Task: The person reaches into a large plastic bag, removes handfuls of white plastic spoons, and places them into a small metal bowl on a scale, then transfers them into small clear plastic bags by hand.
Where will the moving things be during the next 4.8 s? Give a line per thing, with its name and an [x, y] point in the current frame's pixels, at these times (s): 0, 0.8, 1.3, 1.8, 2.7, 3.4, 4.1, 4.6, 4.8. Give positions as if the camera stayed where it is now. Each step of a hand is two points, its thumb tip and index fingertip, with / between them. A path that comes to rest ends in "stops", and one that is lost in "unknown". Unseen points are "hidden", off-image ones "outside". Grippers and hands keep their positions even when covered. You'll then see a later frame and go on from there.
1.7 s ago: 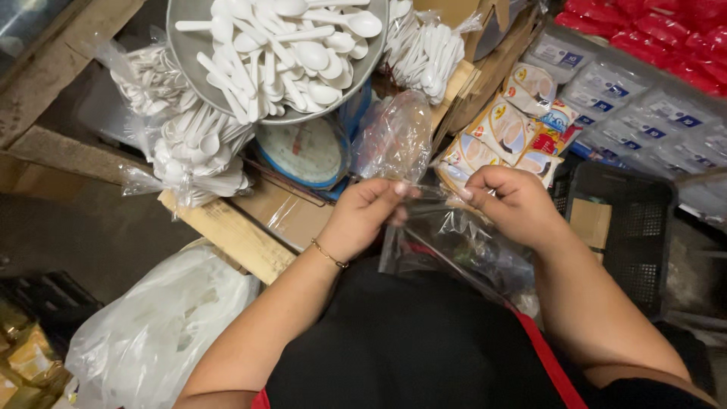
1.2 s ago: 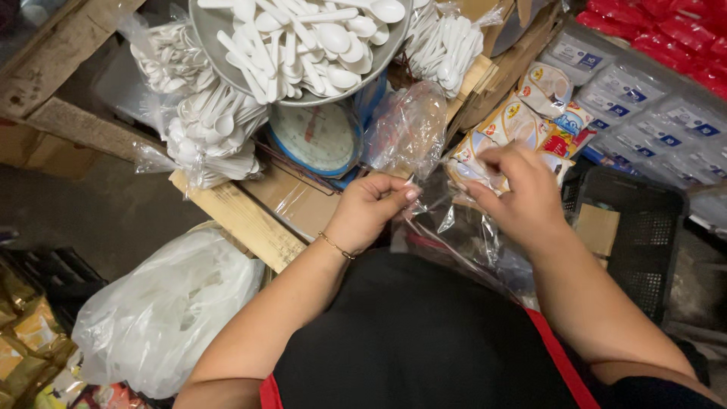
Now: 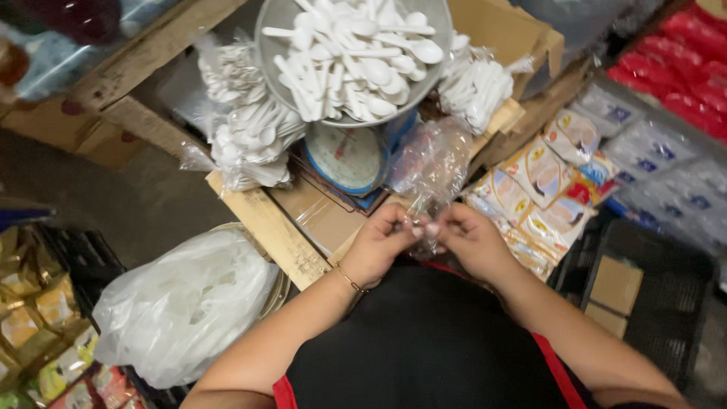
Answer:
small clear plastic bag: [425, 233] [423, 238] [339, 229] [266, 280] [136, 267] [191, 269] [253, 287] [250, 288] [246, 293]
round metal scale bowl: [353, 48] [353, 48] [353, 48] [312, 81] [340, 122] [276, 266] [187, 293] stops
left hand: [410, 225]/[406, 221] [402, 245]/[415, 239] [325, 260]/[330, 217] [250, 304]/[259, 264] [134, 296]/[133, 258] [190, 304]/[181, 266] [232, 283]/[232, 267] [230, 303]/[217, 292] [219, 301]/[232, 282]
right hand: [432, 232]/[436, 225] [451, 228]/[449, 201] [427, 152]/[424, 132] [365, 34]/[396, 28] [417, 111]/[421, 107] [332, 248]/[345, 237] [271, 304]/[273, 274] [276, 286]/[261, 277] [280, 297]/[260, 283]

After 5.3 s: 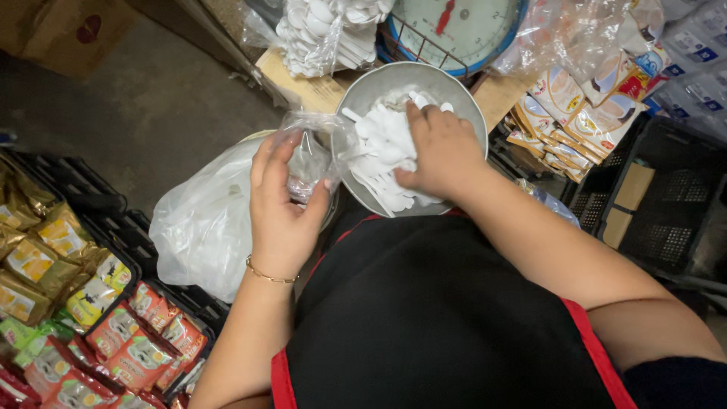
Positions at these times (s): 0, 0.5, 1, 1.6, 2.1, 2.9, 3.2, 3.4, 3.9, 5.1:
small clear plastic bag: [316, 153] [328, 158] [344, 156] [343, 159] [394, 167] [387, 172] [392, 181] [394, 180] [398, 174] [406, 168]
handful of white plastic spoons: hidden [410, 130] [426, 129] [449, 108] [443, 116] [411, 145] [404, 153] [407, 149] [406, 163] [413, 159]
left hand: [323, 182]/[296, 136] [332, 188]/[310, 143] [341, 186]/[325, 141] [342, 191]/[322, 141] [397, 182]/[397, 122] [382, 174]/[384, 123] [385, 170]/[387, 124] [378, 172]/[384, 128] [381, 161]/[386, 134] [392, 177]/[405, 128]
right hand: [399, 178]/[413, 103] [414, 159]/[423, 102] [414, 153]/[418, 120] [426, 131]/[437, 93] [403, 150]/[417, 107] [411, 184]/[412, 143] [409, 177]/[409, 146] [424, 160]/[418, 135] [413, 166]/[413, 149] [444, 171]/[435, 142]

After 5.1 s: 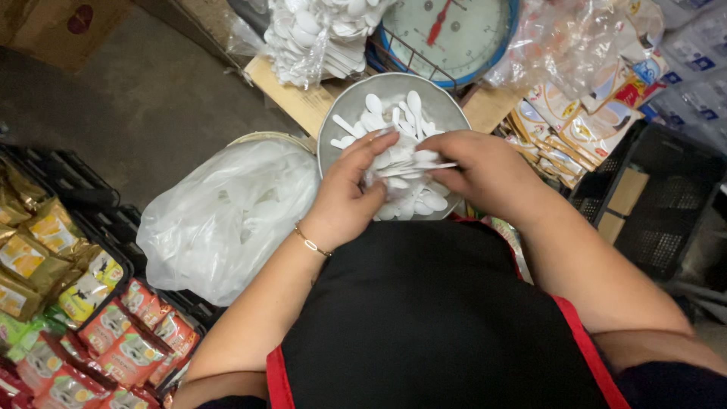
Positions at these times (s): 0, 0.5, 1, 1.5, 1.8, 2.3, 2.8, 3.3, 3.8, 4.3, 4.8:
small clear plastic bag: [395, 174] [386, 158] [333, 160] [337, 165] [343, 167] [356, 168] [404, 165] [382, 172] [387, 169] [365, 177] [408, 132]
handful of white plastic spoons: hidden hidden [391, 130] [388, 123] [403, 116] [438, 85] [501, 83] [414, 139] [402, 154] hidden hidden
left hand: [382, 183]/[394, 135] [364, 177]/[369, 123] [319, 181]/[310, 127] [326, 188]/[324, 135] [330, 186]/[327, 132] [342, 185]/[338, 129] [398, 188]/[402, 133] [382, 181]/[381, 134] [375, 184]/[381, 140] [372, 178]/[372, 137] [366, 182]/[308, 97]
right hand: [434, 178]/[425, 149] [440, 152]/[453, 117] [397, 163]/[410, 97] [397, 158]/[398, 125] [404, 154]/[400, 123] [425, 127]/[431, 77] [432, 125]/[467, 54] [387, 178]/[403, 107] [416, 153]/[414, 104] [377, 189]/[350, 151] [442, 116]/[459, 91]

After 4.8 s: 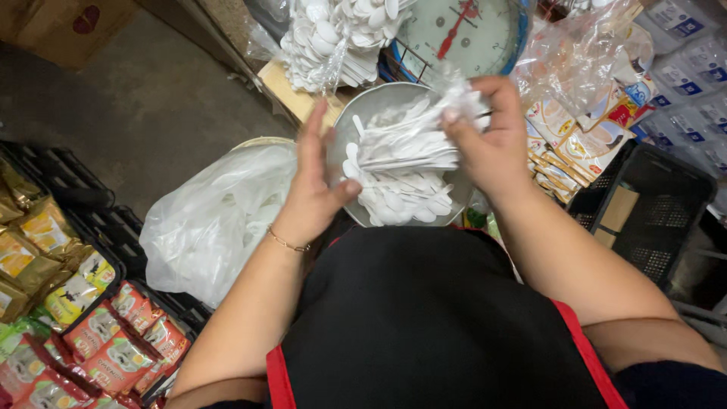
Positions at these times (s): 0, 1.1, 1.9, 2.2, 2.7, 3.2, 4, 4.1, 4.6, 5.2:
small clear plastic bag: [415, 134] [377, 171] [384, 183] [389, 170] [295, 168] [312, 171] [393, 160] [400, 155] [399, 157] [415, 180]
handful of white plastic spoons: hidden hidden hidden hidden hidden [384, 145] [451, 89] [477, 75] [438, 100] [442, 103]
left hand: [373, 182]/[317, 95] [329, 147]/[348, 146] [383, 166]/[387, 167] [346, 167]/[354, 164] [250, 171]/[256, 166] [266, 173]/[273, 168] [355, 154]/[361, 154] [362, 149]/[368, 149] [391, 149]/[393, 132] [404, 183]/[412, 146]
right hand: [450, 119]/[467, 95] [397, 217]/[420, 119] [398, 190]/[405, 181] [421, 146]/[422, 123] [384, 179]/[407, 132] [385, 171]/[389, 128] [437, 93]/[457, 70] [463, 79]/[493, 45] [426, 102]/[443, 76] [430, 114]/[431, 68]

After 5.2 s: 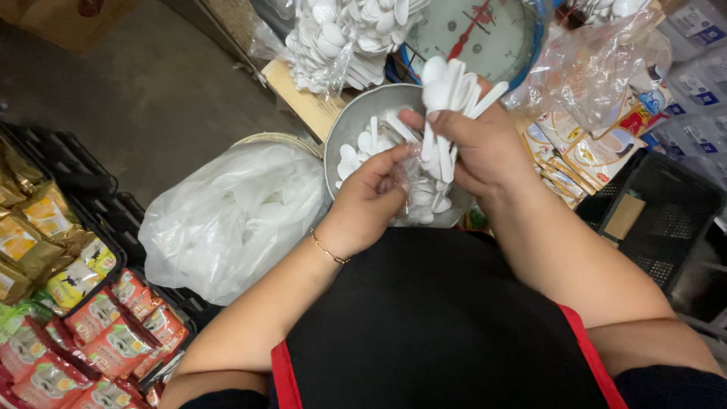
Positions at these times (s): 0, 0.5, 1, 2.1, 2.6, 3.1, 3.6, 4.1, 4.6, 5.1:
small clear plastic bag: [418, 187] [403, 175] [400, 170] [393, 179] [409, 157] [371, 161] [372, 142] [374, 130] [379, 140] [376, 163]
handful of white plastic spoons: [449, 111] [451, 116] [446, 123] [404, 172] hidden hidden hidden hidden hidden hidden
left hand: [407, 190]/[417, 153] [398, 182]/[403, 147] [389, 160]/[399, 129] [370, 175]/[394, 126] [381, 180]/[402, 131] [351, 184]/[374, 159] [354, 168]/[372, 86] [350, 170]/[342, 47] [358, 178]/[357, 87] [347, 198]/[366, 143]
right hand: [436, 122]/[439, 76] [439, 134]/[463, 55] [426, 112]/[486, 60] [384, 199]/[387, 144] [430, 176]/[449, 93] [390, 218]/[370, 149] [398, 220]/[391, 167] [378, 164]/[375, 132] [410, 131]/[415, 94] [415, 130]/[425, 90]

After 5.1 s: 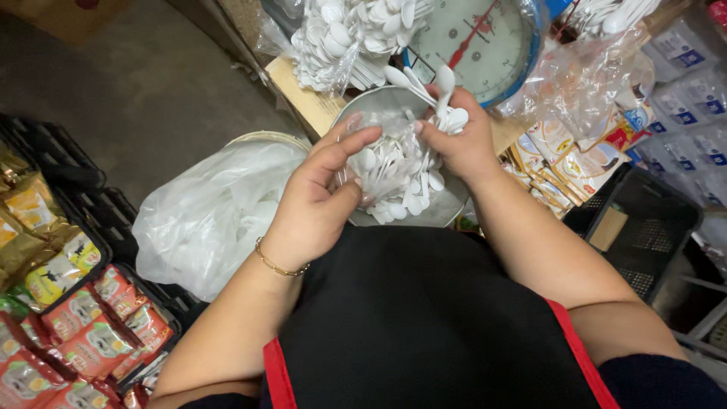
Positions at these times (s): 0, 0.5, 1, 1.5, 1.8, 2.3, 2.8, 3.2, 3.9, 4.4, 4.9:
small clear plastic bag: [384, 157] [379, 160] [391, 188] [374, 179] [385, 182] [382, 179] [380, 178] [396, 143] [392, 176] [388, 181] [401, 181]
handful of white plastic spoons: [437, 105] [463, 105] [444, 95] [387, 152] [397, 150] [402, 156] hidden hidden hidden hidden hidden
left hand: [353, 191]/[376, 136] [358, 190]/[377, 132] [388, 204]/[388, 130] [377, 182]/[396, 132] [388, 188]/[396, 124] [393, 191]/[392, 112] [382, 177]/[394, 107] [354, 156]/[320, 85] [314, 159]/[352, 130] [312, 143]/[352, 129] [326, 154]/[369, 147]
right hand: [418, 130]/[430, 91] [446, 109]/[461, 74] [443, 82]/[433, 79] [390, 200]/[392, 127] [393, 179]/[407, 101] [390, 170]/[400, 143] [387, 178]/[374, 160] [432, 99]/[429, 77] [457, 138]/[476, 83] [481, 166]/[405, 125] [518, 155]/[473, 104]

